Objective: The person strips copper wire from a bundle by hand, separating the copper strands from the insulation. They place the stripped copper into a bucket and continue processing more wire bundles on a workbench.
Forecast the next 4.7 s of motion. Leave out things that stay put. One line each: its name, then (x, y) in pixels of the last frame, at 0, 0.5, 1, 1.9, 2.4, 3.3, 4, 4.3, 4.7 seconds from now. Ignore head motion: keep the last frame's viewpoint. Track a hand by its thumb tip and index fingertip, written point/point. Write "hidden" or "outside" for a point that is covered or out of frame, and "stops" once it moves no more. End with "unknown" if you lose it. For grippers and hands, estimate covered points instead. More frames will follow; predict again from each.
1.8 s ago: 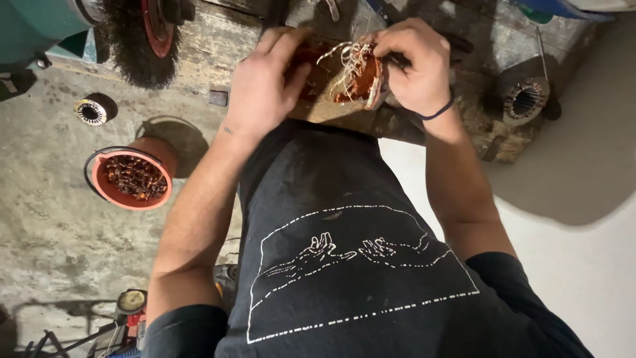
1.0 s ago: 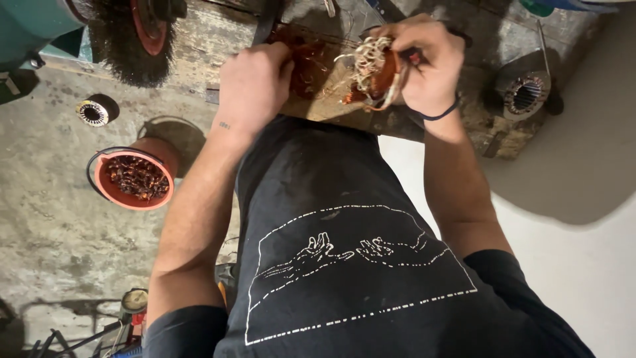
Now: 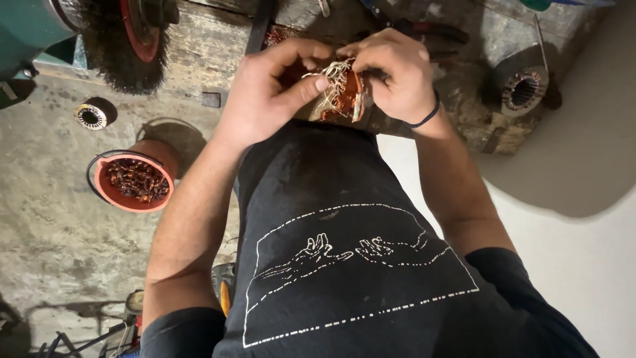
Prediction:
copper wire bundle with white string: (342, 89) (353, 80) (386, 60) (329, 55) (319, 51) (369, 50) (412, 39) (335, 65) (338, 61)
small copper wire coil: hidden hidden hidden hidden hidden (284, 70) (208, 117) (260, 102) (291, 105)
left hand: (329, 84)/(324, 53) (301, 41)/(299, 34) (301, 72)/(296, 51) (347, 97)/(336, 62) (322, 68)/(318, 56) (296, 89)/(303, 70) (200, 140)/(214, 129) (247, 116)/(261, 116) (287, 123)/(294, 120)
right hand: (354, 66)/(359, 62) (359, 56)/(375, 54) (385, 41)/(410, 24) (350, 51)/(363, 38) (337, 46)/(348, 37) (380, 42)/(384, 41) (439, 28)/(445, 33) (358, 55)/(369, 50) (355, 76)/(367, 37)

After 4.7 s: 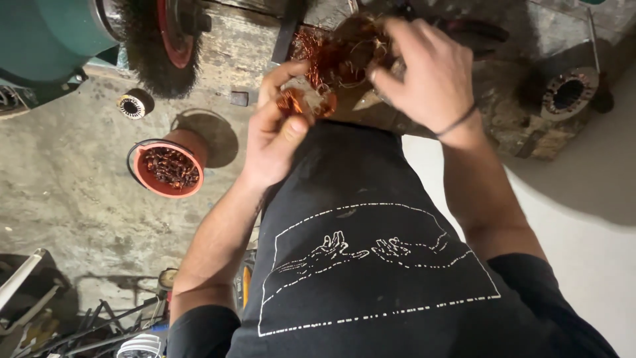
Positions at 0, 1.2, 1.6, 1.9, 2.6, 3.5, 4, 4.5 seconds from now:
copper wire bundle with white string: (356, 54) (345, 41) stops
small copper wire coil: (304, 101) (334, 147) (343, 157) (352, 172) (325, 164) (290, 127) (172, 138) (153, 219)
left hand: (299, 121)/(307, 116) (338, 169)/(340, 155) (343, 174)/(339, 172) (353, 188)/(346, 182) (319, 175)/(327, 176) (293, 141)/(297, 134) (187, 149)/(180, 145) (155, 213)/(157, 212)
right hand: (373, 70)/(387, 27) (339, 187)/(333, 152) (351, 185)/(342, 168) (368, 195)/(364, 183) (441, 50)/(450, 30) (500, 51)/(506, 42) (353, 100)/(356, 93) (270, 181)/(266, 167)

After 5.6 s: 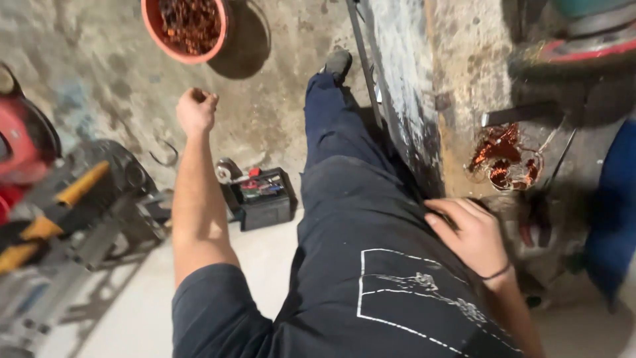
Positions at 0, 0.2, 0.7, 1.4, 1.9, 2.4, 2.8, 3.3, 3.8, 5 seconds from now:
left hand: (214, 95)/(208, 99) (228, 125)/(222, 129) (210, 101)/(210, 106) (248, 119)/(250, 118) (266, 137)/(252, 143) (279, 126)/(274, 121) (293, 121)/(282, 113) (312, 154)/(312, 157) (307, 140)/(301, 140) (300, 122)/(294, 123)
right hand: (429, 215)/(432, 200) (404, 201)/(404, 188) (369, 116)/(371, 108) (302, 68)/(303, 57) (302, 82)/(302, 78) (294, 106)/(291, 102) (308, 112)/(303, 99) (333, 122)/(334, 120) (320, 123)/(316, 121) (301, 118)/(296, 117)

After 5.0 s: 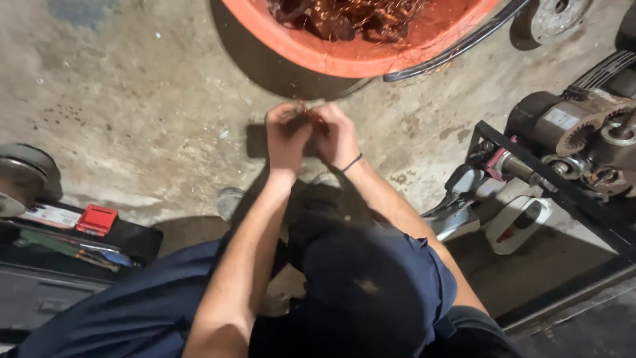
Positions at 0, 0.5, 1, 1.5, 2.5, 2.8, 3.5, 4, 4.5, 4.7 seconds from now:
orange plastic bucket: (358, 28) (358, 28) (358, 28) (358, 28) outside outside outside outside outside (383, 68)
tangle of loose copper strands: (309, 116) (333, 108) hidden hidden hidden hidden hidden hidden hidden hidden
left hand: (308, 128)/(292, 107) (316, 104)/(328, 105) (374, 137)/(398, 122) (392, 153)/(422, 145) outside outside outside outside (270, 50)/(249, 17) (311, 106)/(292, 77)
right hand: (316, 125)/(310, 113) (326, 131)/(324, 119) (337, 189)/(350, 142) (430, 159)/(415, 144) outside outside (398, 43)/(423, 18) (280, 11)/outside (316, 84)/(274, 21) (339, 121)/(308, 74)

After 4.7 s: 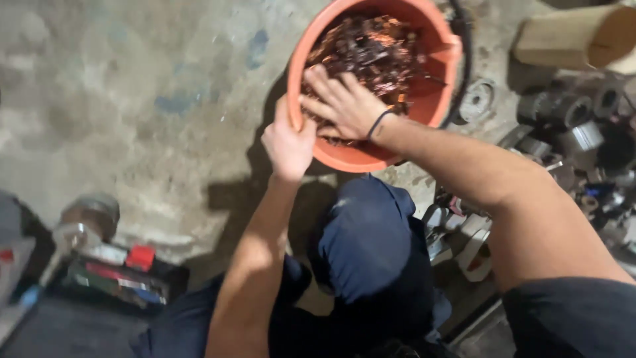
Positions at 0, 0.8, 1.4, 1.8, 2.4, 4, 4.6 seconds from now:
orange plastic bucket: (374, 82) (393, 149) stops
left hand: (307, 116)/(293, 92) (299, 163)/(288, 136) (292, 178)/(290, 173) (292, 202)/(282, 184) (310, 198)/(299, 181) unknown

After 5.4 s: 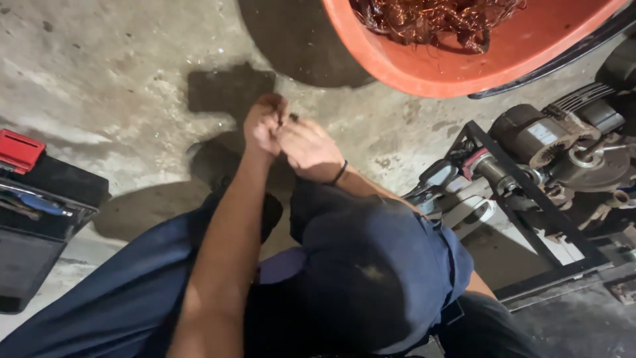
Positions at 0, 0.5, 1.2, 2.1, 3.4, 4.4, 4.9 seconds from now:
left hand: (271, 103)/(277, 102) (264, 72)/(265, 94) (268, 78)/(268, 116) (298, 110)/(293, 117) outside outside outside
right hand: (283, 138)/(281, 120) (306, 139)/(303, 117) (315, 112)/(320, 110) (306, 105)/(315, 88) (530, 224)/(544, 206) outside outside

